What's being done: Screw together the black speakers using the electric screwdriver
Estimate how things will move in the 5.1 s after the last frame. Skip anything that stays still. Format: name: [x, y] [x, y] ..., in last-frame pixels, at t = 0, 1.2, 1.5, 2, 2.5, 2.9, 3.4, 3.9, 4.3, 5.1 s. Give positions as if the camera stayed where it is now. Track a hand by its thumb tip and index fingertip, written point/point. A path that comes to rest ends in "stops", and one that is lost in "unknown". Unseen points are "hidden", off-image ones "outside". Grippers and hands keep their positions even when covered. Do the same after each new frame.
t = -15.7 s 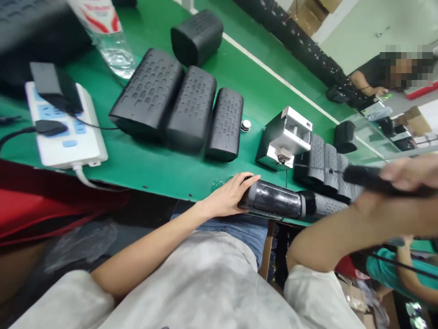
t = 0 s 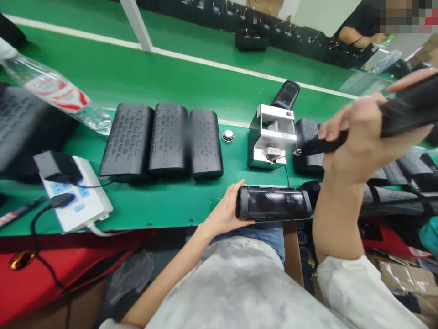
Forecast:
black electric screwdriver: [380, 119] [334, 150] [318, 153] [325, 140] [417, 100] [375, 94] [362, 100] [380, 128] [396, 154] [372, 160]
black speaker with glossy grille: [274, 203] [273, 203] [269, 202] [271, 204] [274, 204] [272, 204] [273, 204] [272, 203] [272, 204] [262, 204]
left hand: [255, 224]/[245, 181] [257, 225]/[246, 180] [257, 225]/[247, 184] [256, 225]/[246, 185] [252, 222]/[244, 182] [252, 222]/[242, 180] [253, 223]/[243, 179] [254, 221]/[243, 179] [255, 221]/[244, 180] [246, 214]/[240, 180]
right hand: [355, 107]/[394, 87] [308, 136]/[331, 116] [275, 158]/[295, 144] [271, 153]/[280, 150] [353, 101]/[390, 91] [320, 103]/[342, 94] [317, 110]/[339, 98] unknown

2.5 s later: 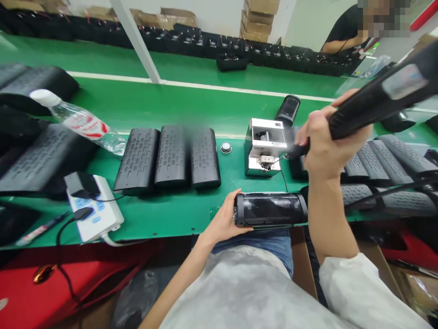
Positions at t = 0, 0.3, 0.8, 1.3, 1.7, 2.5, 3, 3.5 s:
black electric screwdriver: [359, 110] [333, 106] [326, 111] [342, 133] [358, 155] [346, 161] [378, 107] [324, 102]
black speaker with glossy grille: [271, 209] [269, 210] [269, 209] [269, 209] [269, 209] [260, 210] [268, 210] [268, 209]
left hand: [252, 228]/[241, 190] [252, 229]/[239, 188] [252, 229]/[239, 187] [253, 227]/[240, 186] [253, 228]/[241, 188] [245, 221]/[237, 188] [250, 228]/[240, 189] [250, 229]/[240, 189]
right hand: [313, 114]/[338, 104] [291, 116]/[307, 107] [292, 122]/[307, 111] unknown

